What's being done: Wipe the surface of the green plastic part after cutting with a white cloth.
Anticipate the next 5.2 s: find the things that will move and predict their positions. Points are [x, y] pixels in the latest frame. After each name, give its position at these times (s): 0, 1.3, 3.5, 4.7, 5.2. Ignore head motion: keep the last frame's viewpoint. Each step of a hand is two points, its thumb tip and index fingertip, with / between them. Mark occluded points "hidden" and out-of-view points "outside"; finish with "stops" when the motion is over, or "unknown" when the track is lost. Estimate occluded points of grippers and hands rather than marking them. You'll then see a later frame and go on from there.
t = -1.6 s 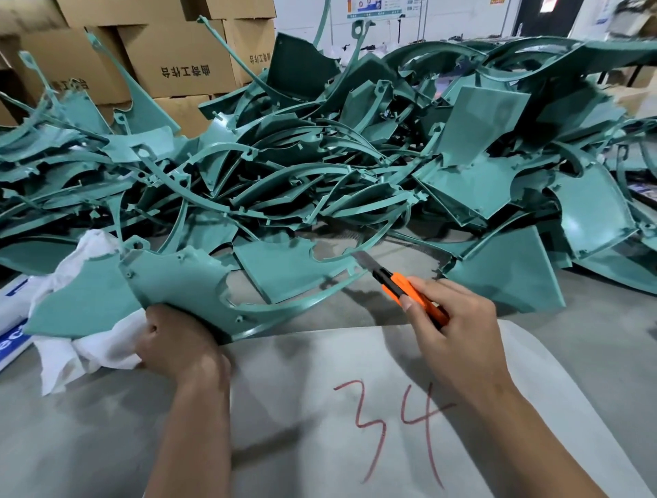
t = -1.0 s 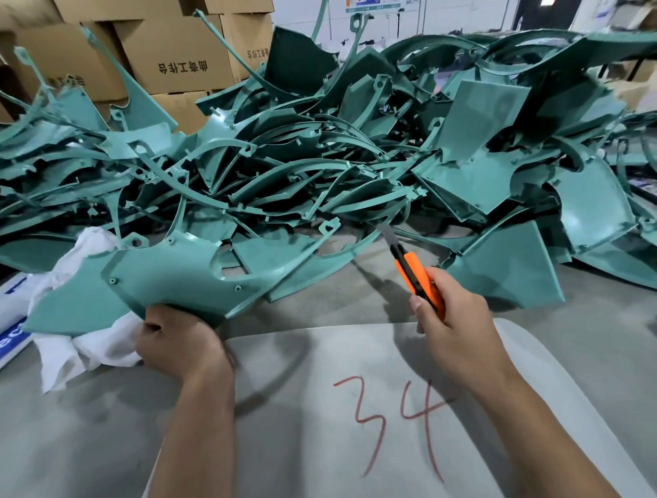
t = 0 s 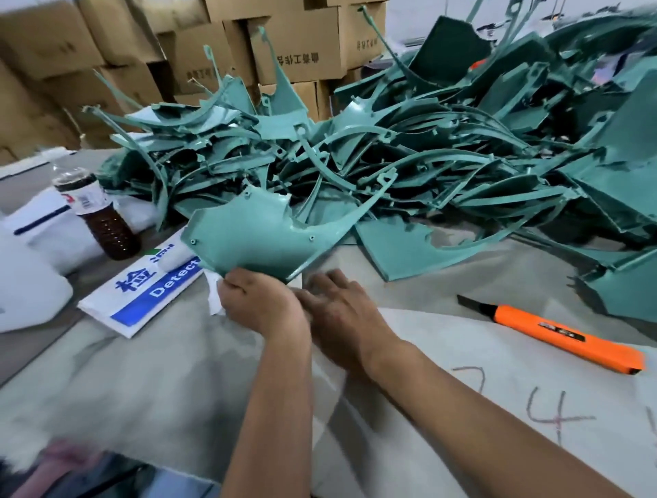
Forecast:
green plastic part with curved arm: [257, 236] [297, 242] [283, 223] [457, 295] [435, 267]
white cloth: [216, 293] [402, 309] [373, 279] [508, 260] [508, 266]
green plastic part with curved arm: hidden [362, 284] [345, 288] [403, 274] [403, 274]
left hand: [230, 278]/[245, 264] [275, 273]/[279, 263] [263, 256]/[271, 241] [439, 275]/[439, 275] [434, 258]/[437, 254]
right hand: [307, 319]/[290, 289] [467, 295]/[488, 298] [365, 321]/[370, 291] [532, 254]/[517, 256] [516, 270]/[517, 245]

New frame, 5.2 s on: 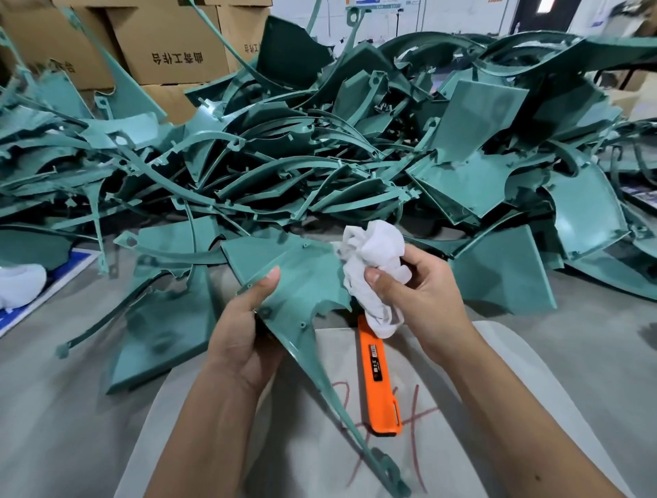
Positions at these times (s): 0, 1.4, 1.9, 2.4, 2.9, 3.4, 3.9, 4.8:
green plastic part with curved arm: [295, 282] [338, 283] [358, 289] [341, 275] [354, 260] [342, 268] [327, 263] [351, 240]
white cloth: [374, 267] [404, 286] [442, 265] [412, 281] [424, 271] [416, 275] [410, 265] [424, 260]
left hand: [287, 275]/[299, 267] [325, 303]/[319, 297] [330, 305]/[334, 311] [318, 288]/[322, 284] [330, 263]/[335, 263] [316, 266]/[322, 272] [317, 240]/[306, 256] [389, 288]/[365, 263]
right hand: [366, 275]/[367, 249] [387, 277]/[383, 277] [430, 252]/[428, 260] [394, 261]/[394, 276] [413, 249]/[406, 263] [401, 259]/[398, 266] [398, 258]/[394, 262] [399, 253]/[400, 251]

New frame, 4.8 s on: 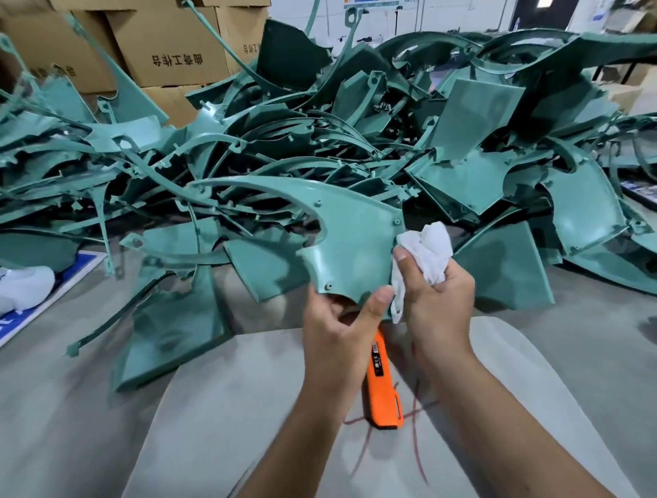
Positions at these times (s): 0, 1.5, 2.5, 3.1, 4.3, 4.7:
green plastic part with curved arm: [351, 238] [320, 256] [323, 279] [323, 249] [324, 261] [295, 245]
white cloth: [423, 257] [403, 261] [435, 251] [415, 267] [441, 242] [424, 253]
left hand: [389, 285]/[365, 260] [318, 280]/[324, 255] [293, 305]/[307, 281] [340, 277]/[337, 263] [321, 287]/[332, 287] [283, 273]/[296, 269]
right hand: [398, 250]/[400, 249] [379, 267]/[386, 279] [433, 240]/[421, 240] [396, 255]/[391, 255] [446, 232]/[422, 222] [476, 217]/[439, 267]

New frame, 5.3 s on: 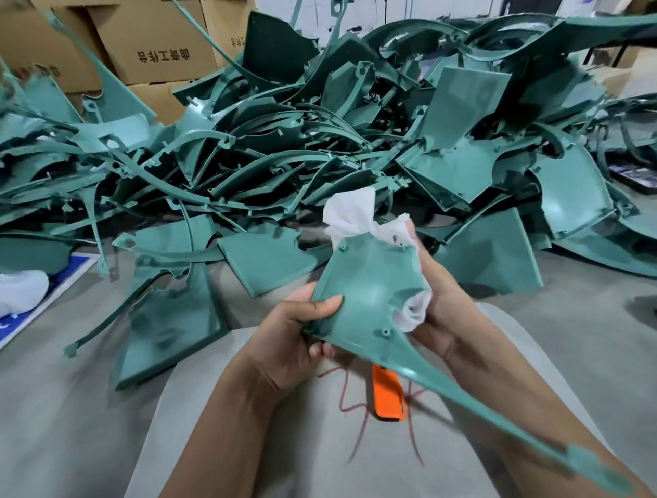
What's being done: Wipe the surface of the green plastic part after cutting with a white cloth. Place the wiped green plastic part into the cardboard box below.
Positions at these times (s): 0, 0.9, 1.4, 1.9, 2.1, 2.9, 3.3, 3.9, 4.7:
green plastic part with curved arm: [368, 296] [347, 258] [298, 237] [285, 236] [293, 237] outside outside outside hidden
white cloth: [382, 234] [416, 270] [427, 249] [422, 293] [423, 302] hidden hidden hidden [520, 322]
left hand: [347, 314]/[358, 298] [330, 287]/[340, 283] [256, 269]/[264, 270] [253, 267]/[267, 256] [262, 269]/[267, 268] outside outside outside [261, 297]/[273, 312]
right hand: [396, 230]/[355, 248] [395, 247]/[384, 254] [446, 221]/[410, 229] [430, 271]/[441, 292] [444, 266]/[461, 254] outside outside outside [282, 326]/[277, 346]

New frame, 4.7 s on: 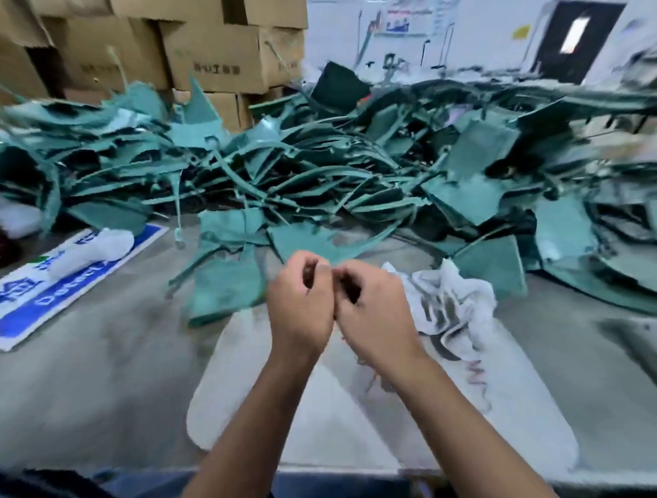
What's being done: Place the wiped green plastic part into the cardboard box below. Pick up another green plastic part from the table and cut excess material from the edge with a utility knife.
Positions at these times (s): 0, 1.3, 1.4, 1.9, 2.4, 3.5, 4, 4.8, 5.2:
orange utility knife: [406, 318] [406, 318] [421, 335] [434, 256] [465, 215] [378, 247] [379, 260] [376, 261] [369, 265]
green plastic part with curved arm: [303, 242] [303, 242] [302, 238] [322, 289] [312, 296] [316, 269] [310, 255] [315, 256] [304, 257]
left hand: [320, 262]/[327, 274] [341, 258]/[333, 245] [333, 261]/[334, 248] [359, 230]/[345, 244] [293, 258]/[320, 260] [314, 265]/[300, 247] [320, 270]/[312, 254] [324, 273]/[319, 249] [317, 270]/[308, 249]
right hand: [334, 283]/[329, 296] [395, 281]/[422, 283] [387, 302]/[405, 292] [433, 280]/[442, 278] [465, 215]/[475, 231] [373, 265]/[373, 269] [383, 265]/[375, 243] [375, 272]/[371, 231] [369, 276]/[362, 236]

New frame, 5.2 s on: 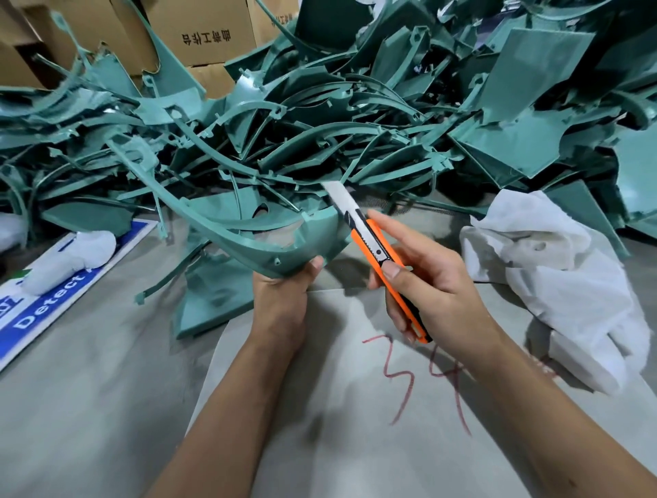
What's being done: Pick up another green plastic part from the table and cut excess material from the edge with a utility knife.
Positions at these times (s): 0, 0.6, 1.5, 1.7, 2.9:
orange utility knife: [382, 262] [393, 258] [400, 236] [386, 236] [388, 258]
green plastic part with curved arm: [303, 244] [300, 241] [301, 234] [307, 235] [271, 247]
left hand: [321, 259]/[307, 233] [315, 260]/[301, 238] [313, 254]/[302, 227] [325, 254]/[315, 226] [293, 265]/[281, 231]
right hand: [387, 264]/[372, 212] [398, 261]/[384, 213] [401, 256]/[403, 204] [390, 253]/[394, 199] [392, 260]/[382, 210]

